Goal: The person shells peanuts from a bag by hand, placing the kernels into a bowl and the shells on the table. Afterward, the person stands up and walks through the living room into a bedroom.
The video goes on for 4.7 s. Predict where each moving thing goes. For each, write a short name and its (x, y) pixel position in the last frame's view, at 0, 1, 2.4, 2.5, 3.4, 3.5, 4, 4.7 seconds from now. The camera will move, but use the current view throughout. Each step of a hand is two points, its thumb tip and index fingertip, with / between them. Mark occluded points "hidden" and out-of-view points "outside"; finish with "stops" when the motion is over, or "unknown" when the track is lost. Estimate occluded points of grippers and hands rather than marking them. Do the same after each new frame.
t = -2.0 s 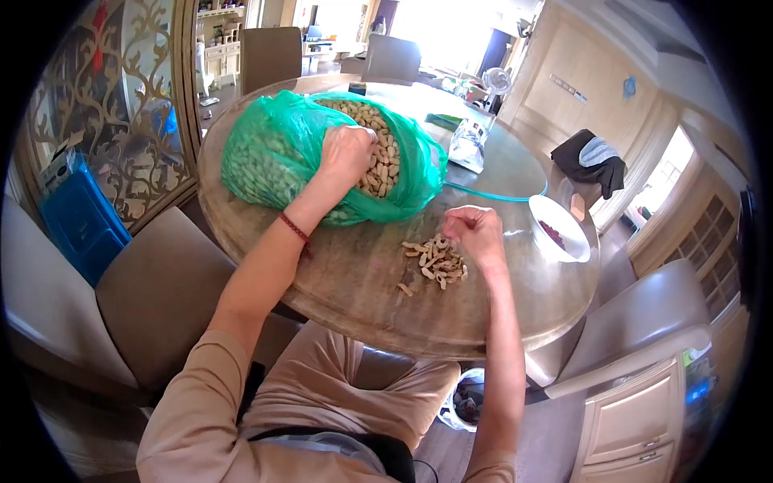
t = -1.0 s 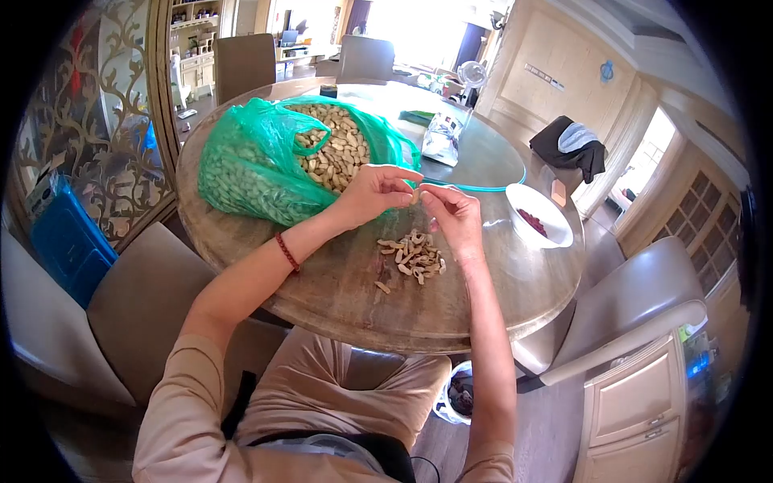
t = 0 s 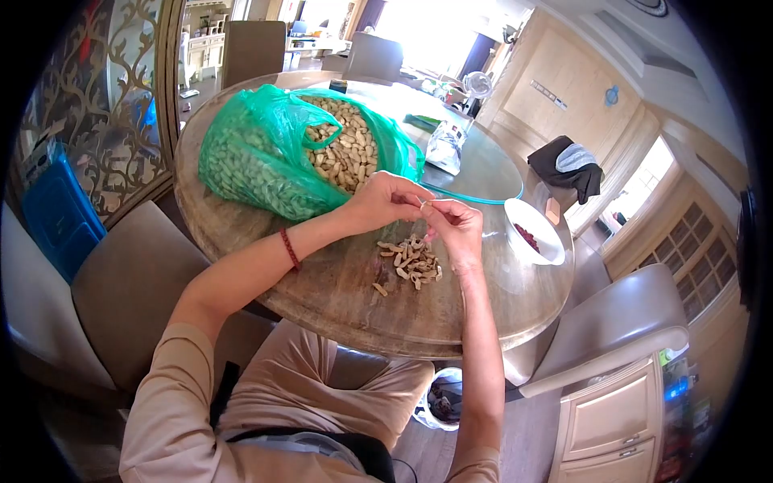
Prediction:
peanut in shell: (424, 206) (419, 212) (429, 246) (429, 246) hidden hidden hidden hidden
left hand: (419, 215)/(431, 199) (417, 214)/(421, 207) (417, 247)/(426, 241) (418, 249)/(421, 241) (415, 261)/(422, 235) (414, 204)/(403, 189) (350, 183)/(350, 177) (367, 159)/(366, 157)
right hand: (425, 208)/(424, 204) (422, 205)/(417, 209) (445, 238)/(440, 228) (452, 235)/(447, 225) (466, 195)/(464, 185) (461, 185)/(458, 177) (457, 205)/(454, 199) (456, 202)/(453, 195)

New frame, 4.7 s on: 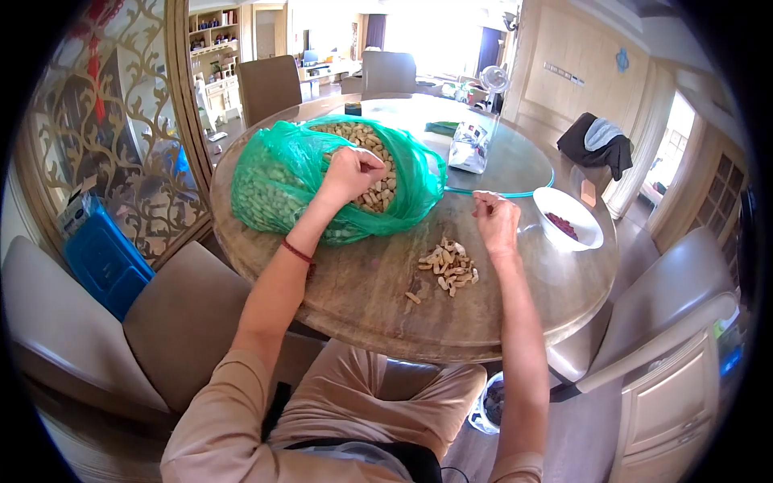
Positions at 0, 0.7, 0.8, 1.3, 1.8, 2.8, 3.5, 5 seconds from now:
peanut in shell: (383, 170) (438, 200) (438, 199) (438, 205) (440, 207) (452, 206) (445, 208) (452, 243)
left hand: (383, 174)/(382, 173) (435, 205)/(437, 202) (435, 208)/(436, 204) (433, 213)/(432, 206) (435, 201)/(436, 208) (444, 213)/(453, 205) (438, 212)/(440, 204) (450, 244)/(455, 237)
right hand: (478, 201)/(475, 195) (443, 206)/(440, 197) (442, 208)/(439, 195) (435, 218)/(435, 193) (437, 218)/(435, 193) (448, 210)/(451, 216) (450, 202)/(441, 203) (554, 202)/(557, 208)

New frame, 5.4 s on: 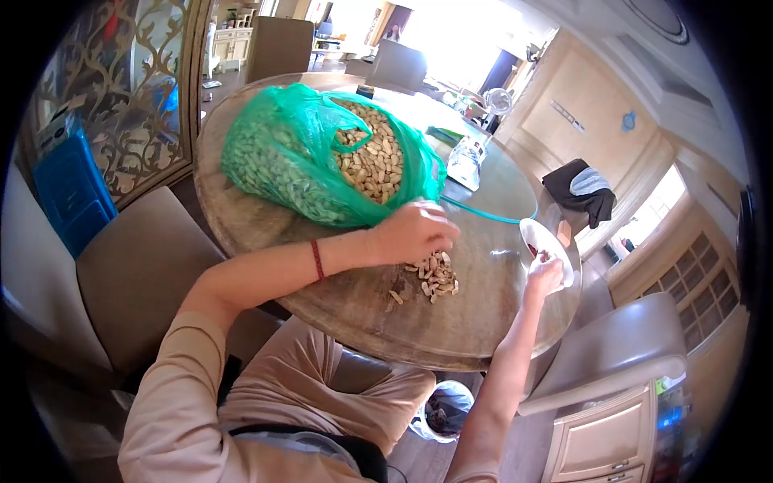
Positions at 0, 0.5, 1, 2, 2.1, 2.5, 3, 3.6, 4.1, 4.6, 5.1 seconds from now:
peanut in shell: hidden hidden (455, 213) (458, 229) (455, 229) (451, 230) (450, 228) (451, 225) (449, 230) (452, 228) (444, 233)
left hand: (448, 243)/(455, 235) (391, 185)/(390, 183) (448, 202)/(447, 209) (454, 244)/(466, 223) (452, 245)/(463, 225) (448, 242)/(457, 227) (446, 237)/(454, 224) (448, 230)/(451, 225) (447, 236)/(447, 234) (448, 235)/(456, 224) (446, 239)/(447, 232)
right hand: (543, 255)/(543, 254) (533, 237)/(536, 238) (460, 229)/(469, 202) (458, 229)/(454, 229) (454, 232)/(450, 232) (452, 233)/(447, 232) (454, 226)/(445, 230) (442, 234)/(446, 209) (442, 237)/(444, 217) (456, 230)/(452, 223) (445, 234)/(442, 231)

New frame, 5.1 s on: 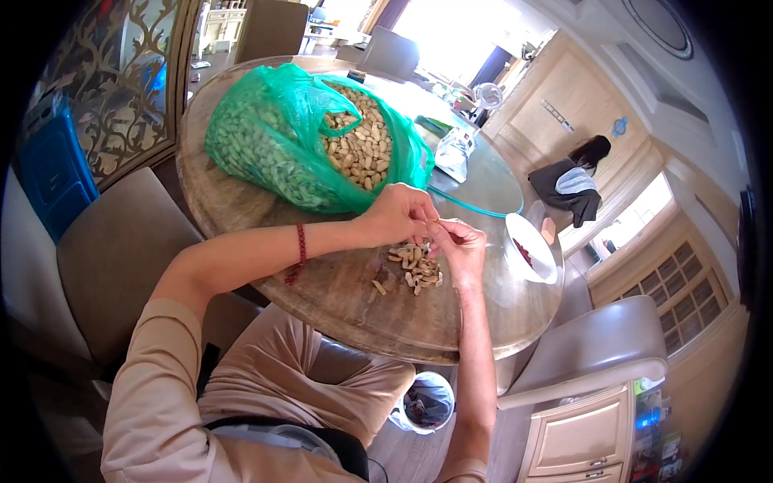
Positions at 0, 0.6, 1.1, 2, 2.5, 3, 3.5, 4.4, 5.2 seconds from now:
left hand: (433, 230)/(434, 223) (432, 226)/(436, 220) (431, 220)/(434, 214) (427, 218)/(432, 215) (435, 220)/(438, 220) (435, 241)/(441, 233) (366, 160)/(367, 162) (372, 161)/(371, 165) (416, 173)/(419, 164)
right hand: (432, 225)/(429, 222) (440, 220)/(433, 221) (440, 219)/(430, 219) (435, 227)/(437, 218) (506, 223)/(507, 228) (532, 252)/(536, 255) (503, 238)/(505, 237) (473, 236)/(474, 234) (473, 233)/(473, 230)

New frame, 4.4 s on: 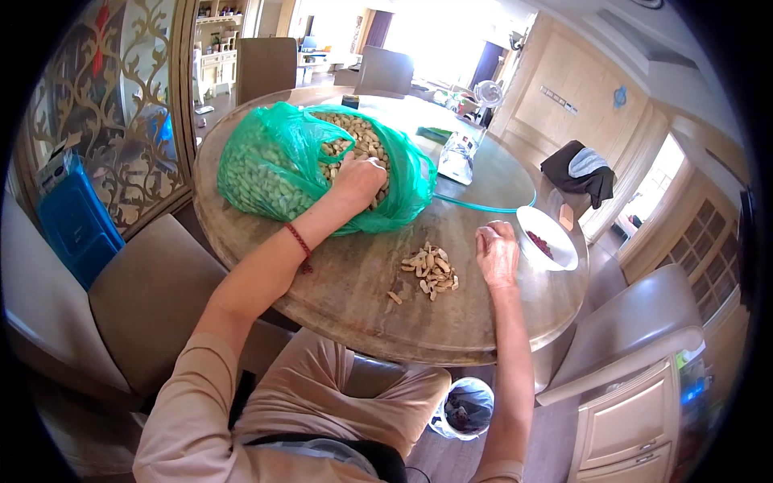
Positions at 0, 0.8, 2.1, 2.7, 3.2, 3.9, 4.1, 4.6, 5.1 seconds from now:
peanut in shell: hidden (417, 176) (448, 229) (447, 240) (446, 239) (446, 235) (446, 238) stops
left hand: (373, 180)/(372, 184) (412, 184)/(414, 175) (440, 231)/(444, 228) (444, 240)/(447, 239) (443, 243)/(449, 242) (442, 226)/(449, 235) (441, 227)/(447, 234) (442, 233)/(447, 237) (442, 236)/(444, 239)
right hand: (482, 235)/(482, 233) (480, 233)/(480, 229) (453, 236)/(454, 229) (442, 243)/(452, 221) (441, 250)/(446, 227) (449, 245)/(453, 236) (448, 245)/(453, 237) stops

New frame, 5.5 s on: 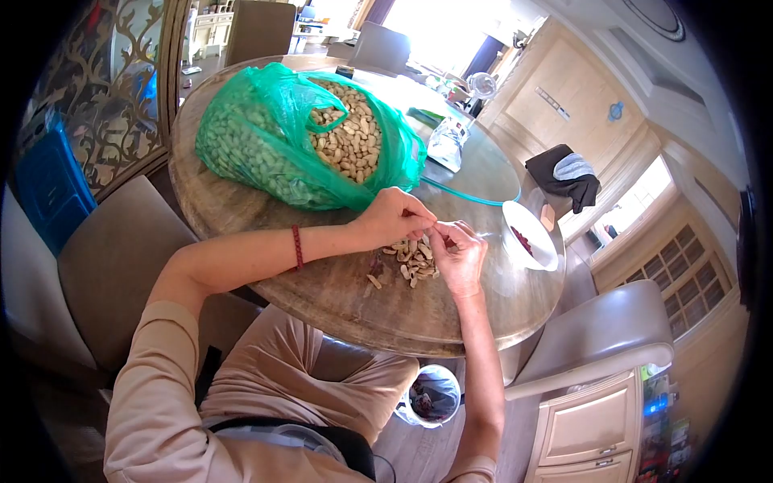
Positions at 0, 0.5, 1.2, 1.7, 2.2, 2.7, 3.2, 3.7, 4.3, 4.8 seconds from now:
left hand: (430, 224)/(432, 224) (430, 231)/(431, 232) (374, 149)/(373, 145) (367, 157)/(367, 153) (425, 198)/(431, 191) (428, 202)/(429, 198) (422, 208)/(426, 202) (430, 209)/(433, 204) (421, 211)/(427, 205) (423, 212)/(428, 206)
right hand: (434, 230)/(436, 227) (474, 220)/(472, 221) (526, 239)/(528, 236) (461, 192)/(460, 186) (435, 203)/(436, 193) (435, 202)/(433, 198) (415, 215)/(425, 191) (434, 203)/(433, 193) (428, 207)/(426, 203) (430, 204)/(423, 208)

